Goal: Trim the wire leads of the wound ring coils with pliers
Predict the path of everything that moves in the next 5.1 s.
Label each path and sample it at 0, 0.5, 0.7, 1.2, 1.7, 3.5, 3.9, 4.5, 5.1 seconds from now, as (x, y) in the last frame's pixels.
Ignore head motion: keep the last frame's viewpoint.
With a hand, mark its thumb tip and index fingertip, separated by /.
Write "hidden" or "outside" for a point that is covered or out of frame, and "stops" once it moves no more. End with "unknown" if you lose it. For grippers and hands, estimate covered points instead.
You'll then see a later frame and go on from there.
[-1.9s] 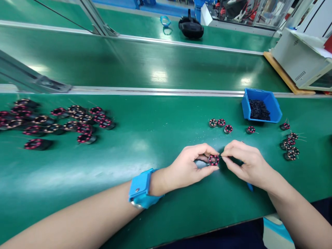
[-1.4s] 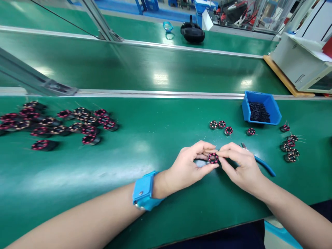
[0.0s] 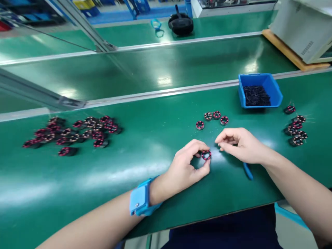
pink wound ring coil: (206, 154) (205, 150) (205, 150) (206, 151) (207, 151) (204, 129) stops
copper wound ring coil: (296, 141) (296, 141) (296, 141) (296, 141) (296, 141) (296, 141) (258, 137) (211, 158) (210, 155)
left hand: (209, 159)/(213, 153) (208, 155)/(212, 150) (208, 155)/(212, 150) (208, 155)/(211, 150) (209, 155)/(212, 149) (305, 151)/(287, 131) (261, 143)/(261, 140) (210, 168)/(223, 146) (214, 159)/(211, 154)
right hand: (221, 146)/(218, 146) (217, 146)/(215, 146) (218, 146)/(216, 145) (218, 146)/(216, 146) (217, 149)/(214, 145) (220, 170)/(209, 168) (271, 97)/(267, 86) (257, 101)/(257, 100) (258, 96)/(255, 97)

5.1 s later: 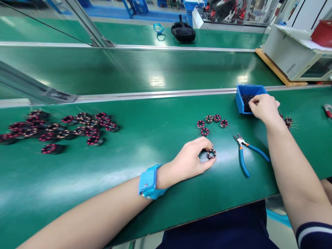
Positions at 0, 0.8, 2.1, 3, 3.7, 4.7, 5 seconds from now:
copper wound ring coil: (211, 154) (210, 147) (210, 148) (210, 148) (211, 149) (203, 129) (203, 129)
left hand: (214, 158)/(212, 154) (216, 154)/(209, 148) (216, 153)/(211, 148) (216, 154)/(211, 148) (216, 155)/(212, 149) (211, 136)/(206, 124) (242, 166)/(243, 141)
right hand: (253, 104)/(250, 105) (220, 142)/(223, 145) (218, 145)/(222, 146) (217, 142)/(221, 146) (221, 147)/(218, 151) (280, 112)/(287, 104) (285, 110)/(283, 107)

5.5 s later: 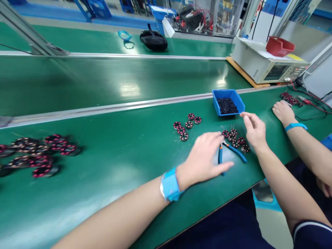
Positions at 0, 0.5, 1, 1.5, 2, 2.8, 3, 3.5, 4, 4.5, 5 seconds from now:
pink wound ring coil: (226, 133) (226, 133) (226, 133) (218, 133) (189, 159) (187, 159) (187, 159) (188, 160) (188, 160) stops
blue-handled cutting pliers: (227, 151) (213, 152) (198, 166) stops
left hand: (233, 165)/(226, 139) (210, 153)/(212, 145) (218, 136)/(225, 125) (223, 139)/(220, 134) (199, 165)/(190, 161) (198, 165)/(189, 162) (198, 165)/(190, 162) (199, 165)/(189, 163) (199, 166)/(190, 162) (199, 169)/(191, 165) (198, 168)/(192, 165)
right hand: (244, 117)/(239, 114) (225, 109)/(222, 107) (226, 104)/(225, 105) (226, 102)/(225, 102) (194, 150)/(197, 147) (193, 152)/(197, 148) (194, 151)/(198, 148) (193, 152)/(198, 149) (197, 159)/(192, 149) (199, 157)/(195, 161) (199, 157)/(195, 163)

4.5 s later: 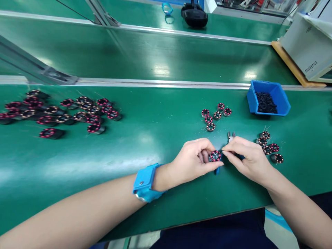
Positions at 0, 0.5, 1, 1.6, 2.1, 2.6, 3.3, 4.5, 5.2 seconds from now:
pink wound ring coil: (215, 156) (216, 156) (216, 156) (216, 155) (212, 148) (202, 124) stops
copper wound ring coil: (261, 141) (261, 141) (261, 141) (261, 141) (261, 141) (258, 141) (214, 156) (213, 156) (215, 158)
left hand: (222, 165)/(214, 158) (222, 165)/(216, 158) (222, 163)/(217, 158) (222, 162)/(217, 156) (217, 153)/(211, 147) (261, 151)/(257, 141) (216, 162)/(221, 152) (214, 161)/(215, 153) (215, 162)/(217, 156)
right hand: (225, 153)/(220, 156) (225, 153)/(220, 158) (225, 155)/(215, 156) (224, 153)/(218, 156) (224, 154)/(213, 149) (304, 118)/(310, 111) (221, 135)/(221, 132) (222, 147)/(217, 143) (222, 152)/(218, 157)

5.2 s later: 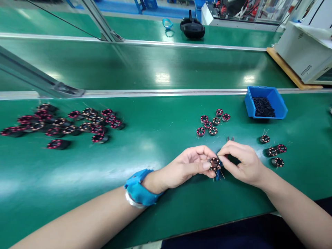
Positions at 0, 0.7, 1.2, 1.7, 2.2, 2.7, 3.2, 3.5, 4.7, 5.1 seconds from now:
copper wound ring coil: (215, 164) (209, 157) (195, 136) stops
copper wound ring coil: (265, 139) (265, 139) (265, 139) (265, 139) (265, 139) (268, 136) (222, 154) (223, 153) (225, 155) (225, 156)
left hand: (215, 167)/(217, 161) (214, 164)/(212, 155) (204, 148)/(203, 133) (256, 142)/(269, 138) (258, 143)/(259, 139) (269, 142)/(267, 135) (228, 164)/(225, 153) (230, 162)/(228, 152) (228, 163)/(227, 153) (229, 165)/(225, 152)
right hand: (221, 158)/(218, 162) (223, 157)/(214, 153) (252, 100)/(255, 97) (258, 97)/(259, 98) (275, 113)/(269, 112) (306, 109)/(303, 107) (228, 141)/(226, 140) (227, 140)/(225, 139) (234, 151)/(227, 152) (232, 153)/(228, 157)

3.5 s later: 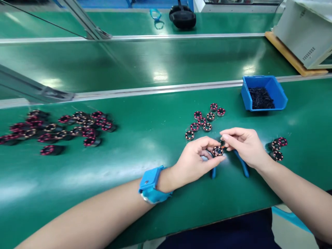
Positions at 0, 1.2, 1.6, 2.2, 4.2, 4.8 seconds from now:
copper wound ring coil: (218, 151) (219, 152) (220, 153) (220, 155) hidden (202, 132)
copper wound ring coil: (278, 156) (278, 156) (278, 156) (278, 156) (203, 156) (206, 150)
left hand: (225, 159)/(223, 148) (223, 160)/(222, 150) (224, 162)/(220, 149) (224, 165)/(221, 147) (217, 161)/(213, 154) (212, 156)/(207, 149)
right hand: (220, 137)/(219, 136) (229, 148)/(222, 149) (227, 150)/(223, 154) (228, 154)/(222, 159) (206, 137)/(205, 130) (222, 140)/(224, 133)

